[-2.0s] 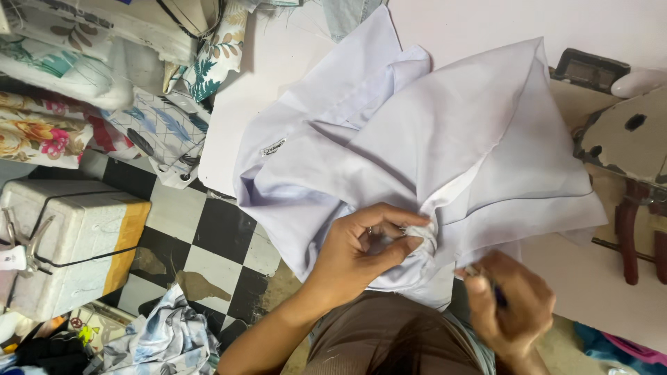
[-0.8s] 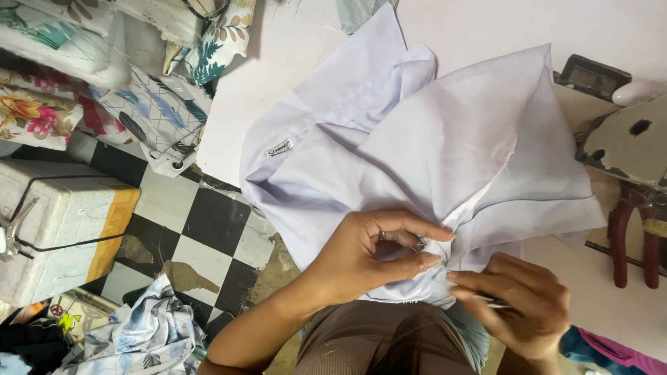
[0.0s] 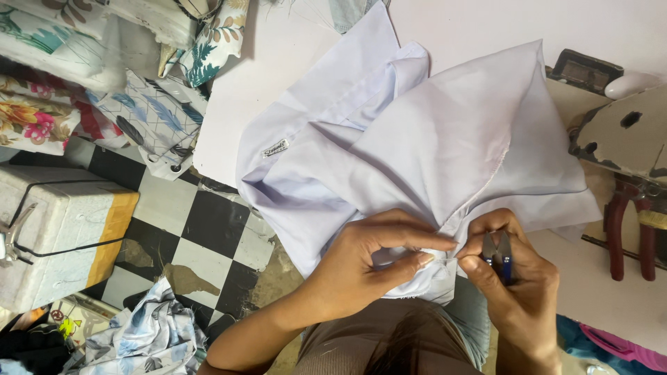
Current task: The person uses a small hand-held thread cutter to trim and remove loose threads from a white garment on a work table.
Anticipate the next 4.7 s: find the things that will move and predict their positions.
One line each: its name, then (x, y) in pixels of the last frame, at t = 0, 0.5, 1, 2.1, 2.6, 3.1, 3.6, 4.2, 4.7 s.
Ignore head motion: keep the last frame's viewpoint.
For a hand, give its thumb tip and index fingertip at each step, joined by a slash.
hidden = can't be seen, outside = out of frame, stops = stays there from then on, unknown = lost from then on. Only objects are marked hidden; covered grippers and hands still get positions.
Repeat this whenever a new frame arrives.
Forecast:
blue thread snips: (499, 258) (491, 265) (482, 261) (502, 233) (485, 202) (497, 221) (492, 220) (494, 220) (492, 213)
left hand: (427, 258)/(454, 242) (432, 262)/(439, 257) (419, 240)/(434, 240) (412, 251)/(411, 226) (422, 261)/(413, 237) (371, 233)/(384, 227) (372, 235)/(373, 243) (360, 251)/(357, 241) (387, 247)/(386, 227)
right hand: (464, 260)/(460, 258) (461, 252)/(460, 263) (448, 247)/(450, 252) (466, 238)/(471, 223) (445, 205)/(457, 204) (441, 245)/(454, 209) (443, 220)/(454, 224) (454, 222)/(459, 229) (448, 215)/(458, 223)

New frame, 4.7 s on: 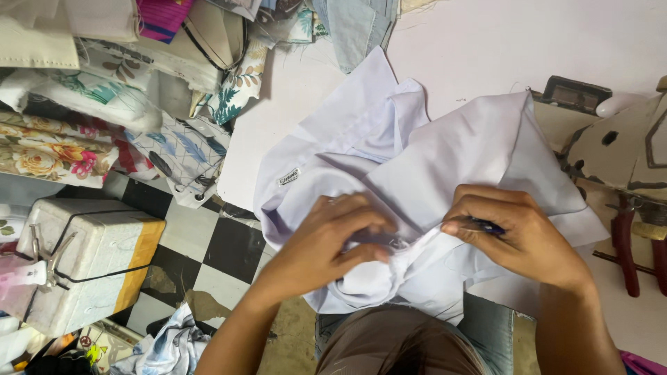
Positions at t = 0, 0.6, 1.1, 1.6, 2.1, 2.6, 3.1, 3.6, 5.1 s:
blue thread snips: (483, 226) (467, 263) (452, 262) (453, 263) (452, 265) (455, 265) (487, 280) (458, 269) (462, 273)
left hand: (389, 260)/(388, 242) (421, 235)/(427, 238) (424, 244)/(422, 247) (423, 243)/(422, 251) (423, 244)/(422, 252) (425, 244)/(423, 250) (425, 240)/(421, 248) (425, 244)/(419, 253) (432, 251)/(425, 261)
right hand: (443, 229)/(453, 237) (445, 259)/(462, 248) (437, 250)/(446, 256) (437, 253)/(447, 260) (437, 253)/(446, 261) (437, 253)/(445, 258) (461, 258)/(468, 263) (437, 254)/(448, 263) (441, 267)/(452, 266)

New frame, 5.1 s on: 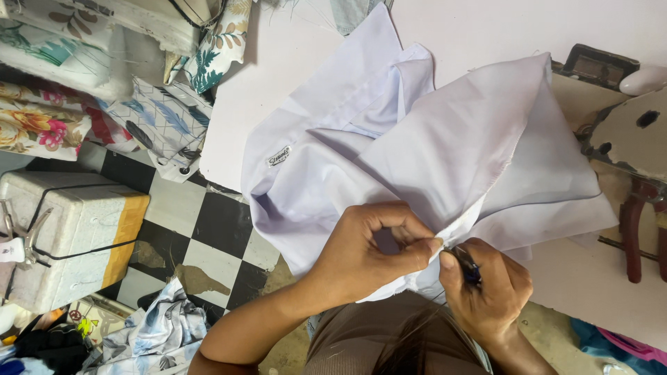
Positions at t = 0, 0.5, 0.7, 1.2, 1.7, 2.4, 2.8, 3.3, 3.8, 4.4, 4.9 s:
blue thread snips: (467, 266) (512, 286) (504, 260) (477, 261) (476, 253) (475, 266) (477, 266) (482, 267) (486, 267) (497, 249) (473, 258)
left hand: (439, 246)/(431, 257) (428, 239)/(432, 243) (436, 241)/(438, 245) (436, 244)/(439, 249) (440, 249)/(442, 247) (434, 246)/(434, 247) (434, 245)/(435, 244) (435, 241)/(436, 239) (444, 236)/(442, 239) (444, 237)/(443, 240) (436, 226)/(431, 234)
right hand: (445, 259)/(455, 257) (497, 283)/(486, 279) (470, 253)/(476, 249) (444, 254)/(459, 244) (448, 248)/(462, 270) (449, 253)/(454, 260) (449, 254)/(455, 256) (451, 254)/(456, 259) (452, 254)/(467, 268) (465, 243)/(465, 257) (437, 253)/(450, 262)

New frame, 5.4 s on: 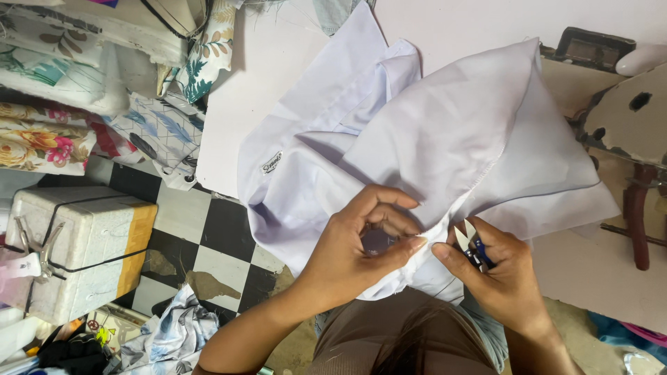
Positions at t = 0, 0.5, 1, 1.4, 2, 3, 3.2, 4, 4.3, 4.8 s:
blue thread snips: (472, 248) (471, 286) (461, 277) (455, 294) (466, 282) (470, 283) (510, 251) (441, 198) (451, 194) (473, 176)
left hand: (423, 246)/(415, 207) (422, 251)/(408, 215) (420, 253)/(404, 215) (415, 246)/(404, 215) (416, 247)/(400, 223) (405, 237)/(418, 220) (399, 239)/(415, 223) (398, 231)/(389, 190) (387, 229)/(384, 191) (410, 223)/(392, 193)
right hand: (437, 246)/(457, 259) (420, 266)/(439, 262) (430, 261)/(446, 258) (422, 295)/(428, 286) (418, 259)/(439, 257) (435, 277)/(440, 274) (468, 241)/(470, 233) (414, 215)/(409, 166) (424, 215)/(418, 163) (441, 198)/(432, 154)

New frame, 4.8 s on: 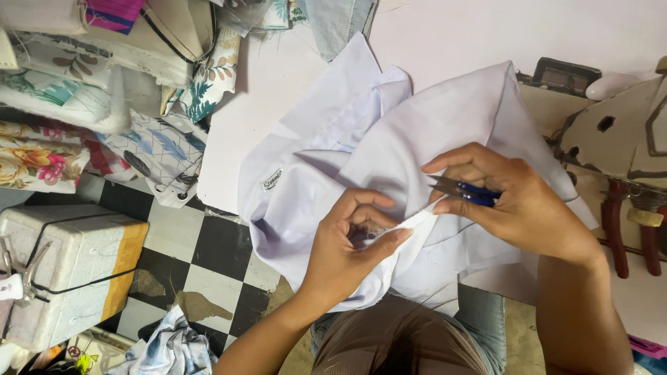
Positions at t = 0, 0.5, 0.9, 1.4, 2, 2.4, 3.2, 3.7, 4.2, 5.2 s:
white collared shirt: (394, 180) (388, 180) (394, 187) (400, 190) (399, 192) (396, 191) (396, 194) (396, 196) (396, 194) (389, 161)
blue thread snips: (465, 192) (504, 216) (520, 273) (469, 252) (479, 275) (463, 269) (472, 290) (445, 302) (467, 310) (448, 252)
left hand: (408, 236)/(390, 209) (413, 284)/(414, 278) (434, 306)/(443, 297) (434, 292)/(439, 292) (441, 276)/(434, 238) (438, 272)/(431, 236) (429, 275)/(426, 276) (433, 280)/(424, 287) (409, 252)/(422, 255) (428, 156)/(440, 150)
right hand: (436, 213)/(427, 172) (478, 219)/(471, 199) (471, 278)/(474, 258) (444, 258)/(455, 248) (445, 277)/(449, 266) (440, 273)/(453, 264) (451, 293)/(448, 281) (425, 302)/(434, 295) (427, 319)/(448, 293) (431, 236)/(427, 235)

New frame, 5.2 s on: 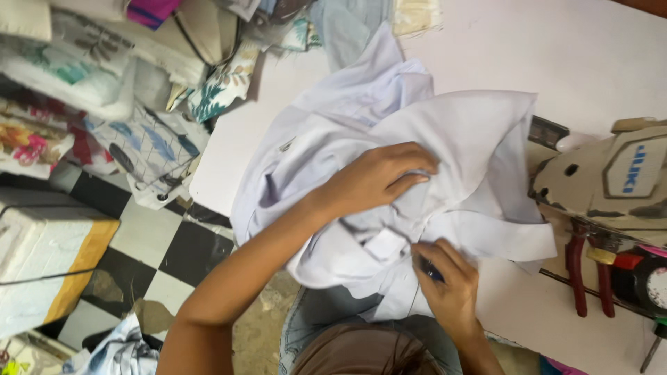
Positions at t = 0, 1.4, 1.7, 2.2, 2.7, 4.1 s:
blue thread snips: (430, 270) (491, 235) (503, 225) (484, 238) (461, 230) (459, 242)
left hand: (423, 175)/(433, 172) (423, 272)/(431, 237) (422, 274)/(434, 239) (437, 248)/(438, 179) (435, 251)/(429, 171) (438, 220)/(438, 220)
right hand: (416, 253)/(413, 251) (454, 225)/(469, 222) (482, 212)/(486, 211) (451, 230)/(454, 223) (440, 225)/(441, 224) (435, 238)/(459, 230)

